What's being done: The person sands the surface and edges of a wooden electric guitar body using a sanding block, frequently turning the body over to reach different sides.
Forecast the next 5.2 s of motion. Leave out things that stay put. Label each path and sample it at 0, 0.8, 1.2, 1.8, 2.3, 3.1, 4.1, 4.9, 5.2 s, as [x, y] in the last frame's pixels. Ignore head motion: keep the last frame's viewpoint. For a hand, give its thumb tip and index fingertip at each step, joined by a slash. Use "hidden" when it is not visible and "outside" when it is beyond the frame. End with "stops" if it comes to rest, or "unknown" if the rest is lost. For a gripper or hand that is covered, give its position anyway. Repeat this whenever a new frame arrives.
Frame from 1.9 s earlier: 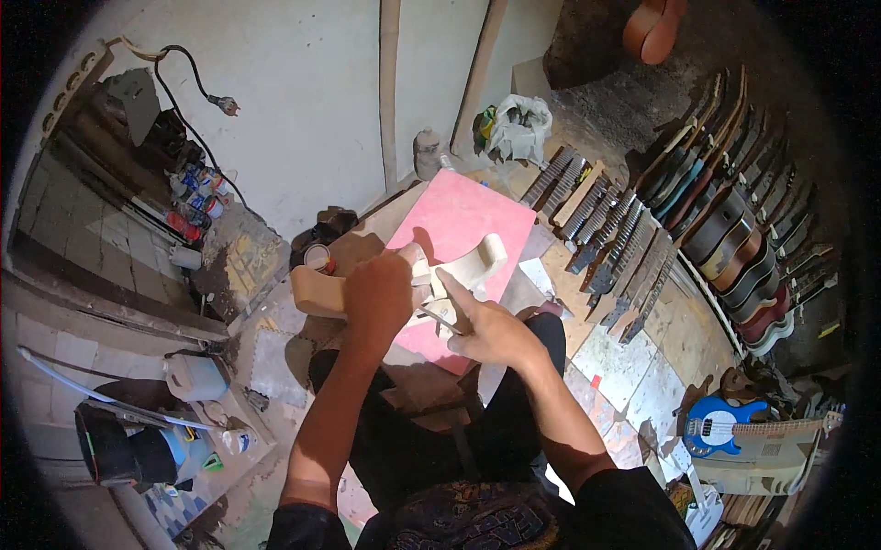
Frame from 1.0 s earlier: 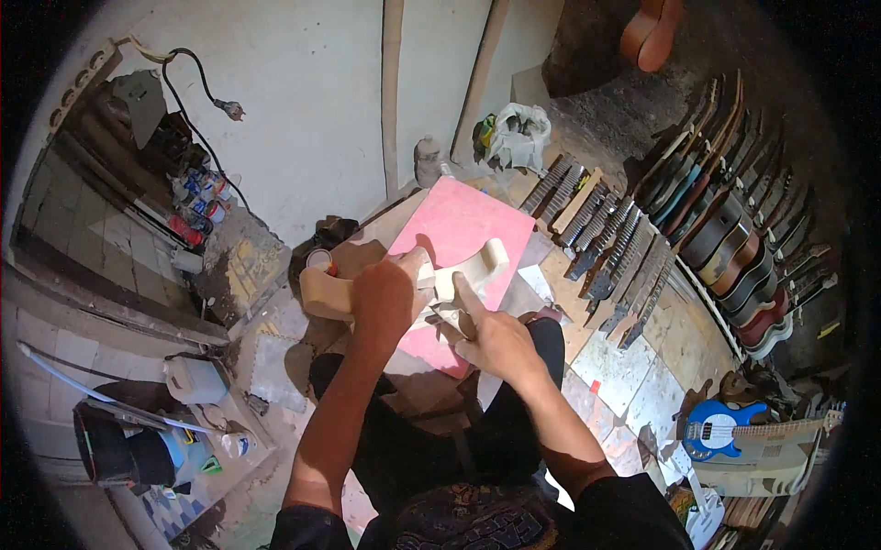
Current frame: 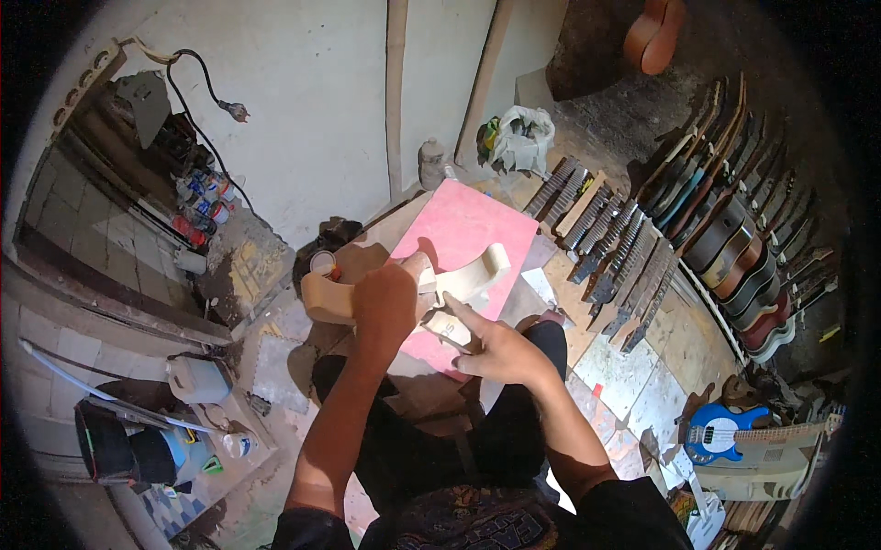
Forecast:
folded piece of sandpaper: [452, 327] [487, 286] [485, 273] [480, 266] [475, 269] [481, 260] [478, 274] [465, 279] [472, 265]
left hand: [427, 297]/[414, 270] [416, 288]/[412, 269] [426, 287]/[422, 269] [434, 289]/[421, 266] [428, 289]/[419, 261] [434, 287]/[424, 262] [436, 292]/[426, 269] [430, 280]/[422, 264] [434, 284]/[420, 254]
right hand: [461, 364]/[455, 289] [487, 316]/[484, 266] [484, 307]/[481, 260] [485, 304]/[474, 260] [489, 303]/[473, 262] [498, 289]/[485, 251] [492, 296]/[476, 263] [480, 303]/[461, 265] [492, 291]/[471, 258]

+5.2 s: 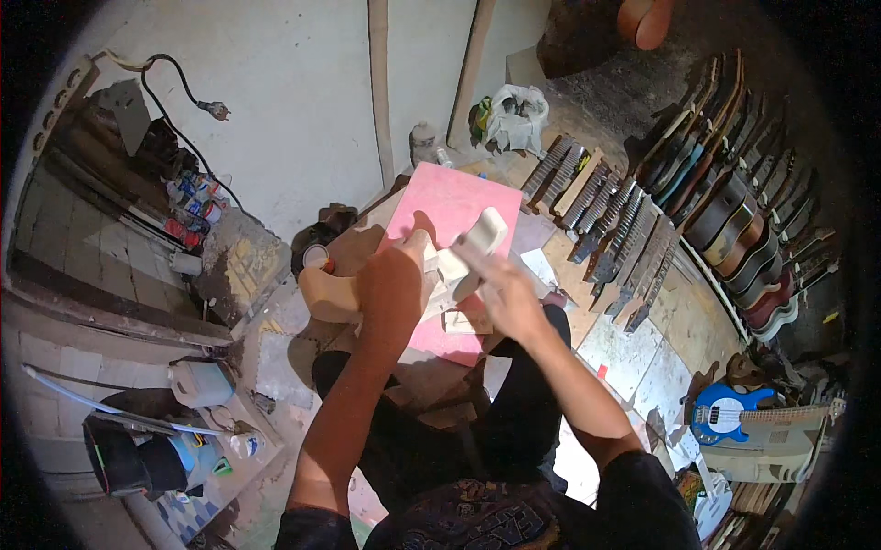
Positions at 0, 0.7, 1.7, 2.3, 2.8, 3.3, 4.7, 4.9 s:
unfinished wooden electric guitar body: [418, 286] [414, 279] [421, 277] [412, 275] [417, 284] [417, 287] [465, 294] [465, 292]
folded piece of sandpaper: [469, 253] [507, 171] [490, 212] [494, 249] [511, 279] [499, 291] [543, 261] [526, 269]
left hand: [431, 275]/[413, 245] [400, 254]/[407, 226] [399, 260]/[394, 228] [397, 254]/[397, 234] [421, 261]/[414, 238] [426, 279]/[416, 254] [478, 272]/[478, 265] [475, 271]/[475, 264]
right hand: [491, 280]/[468, 246] [503, 212]/[511, 171] [462, 243]/[481, 205] [512, 246]/[488, 247] [509, 292]/[509, 275] [501, 305]/[489, 297] [542, 260]/[556, 260] [529, 269]/[540, 266]

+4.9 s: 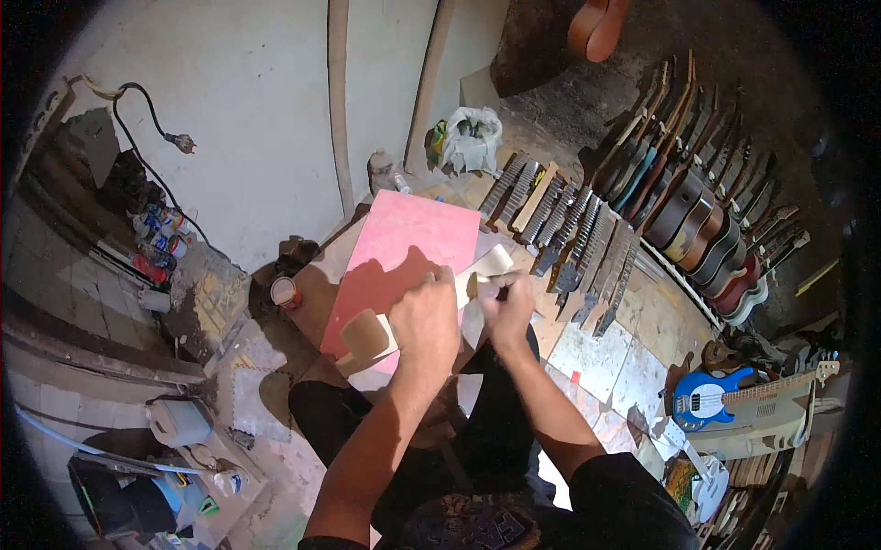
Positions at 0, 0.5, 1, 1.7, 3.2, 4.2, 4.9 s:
unfinished wooden electric guitar body: [429, 313] [427, 313] [432, 311] [428, 309] [433, 305] [423, 307] [410, 318]
folded piece of sandpaper: [487, 286] [485, 293] [490, 293] [501, 284] [501, 284] [492, 286] [464, 291]
left hand: [438, 293]/[437, 286] [433, 295]/[430, 287] [439, 296]/[436, 285] [435, 295]/[434, 288] [438, 294]/[439, 284] [431, 300]/[429, 288] [412, 300]/[405, 285]
right hand: [490, 287]/[501, 283] [478, 289]/[492, 289] [482, 287]/[496, 289] [489, 286]/[503, 288] [491, 279]/[506, 285] [477, 277]/[497, 287] [465, 324]/[456, 271]

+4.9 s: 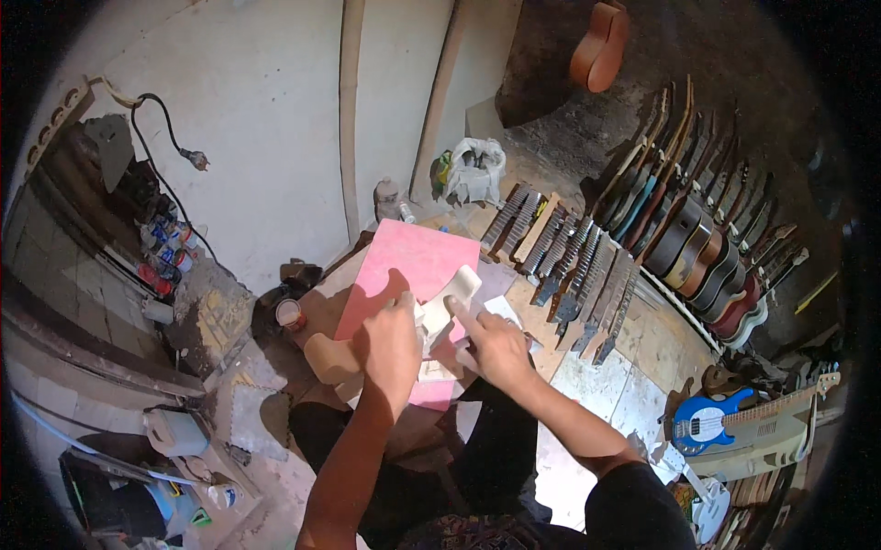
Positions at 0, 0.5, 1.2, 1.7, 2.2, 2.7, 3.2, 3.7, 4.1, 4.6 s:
unfinished wooden electric guitar body: [410, 344] [407, 341] [392, 336] [378, 331] [378, 331] [379, 333] [375, 333] stops
folded piece of sandpaper: [463, 319] [442, 334] [434, 322] [411, 346] [409, 353] [422, 342] [415, 310] [413, 308] [415, 298] [415, 300]
left hand: [413, 327]/[406, 312] [407, 324]/[400, 311] [394, 322]/[378, 304] [378, 307]/[364, 291] [371, 302]/[365, 286] [377, 300]/[368, 287] [371, 300]/[364, 287] stops
right hand: [463, 351]/[455, 300] [440, 369]/[437, 305] [431, 368]/[423, 301] [408, 375]/[400, 319] [413, 385]/[400, 332] [422, 349]/[428, 341] [417, 309]/[420, 312] [414, 307]/[417, 304] [413, 297]/[420, 298] [407, 295]/[419, 302]

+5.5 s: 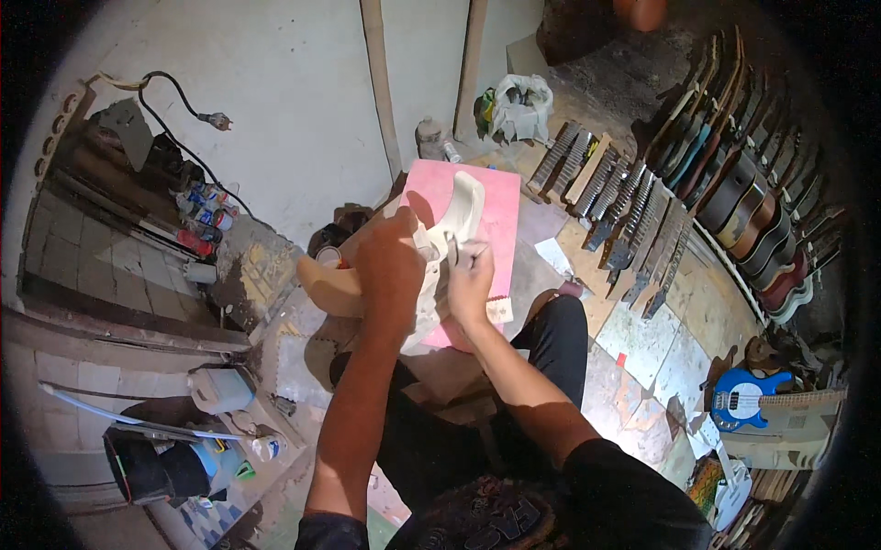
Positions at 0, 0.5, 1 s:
right hand: [451, 240]/[461, 251] [449, 252]/[454, 255] [456, 280]/[466, 244]

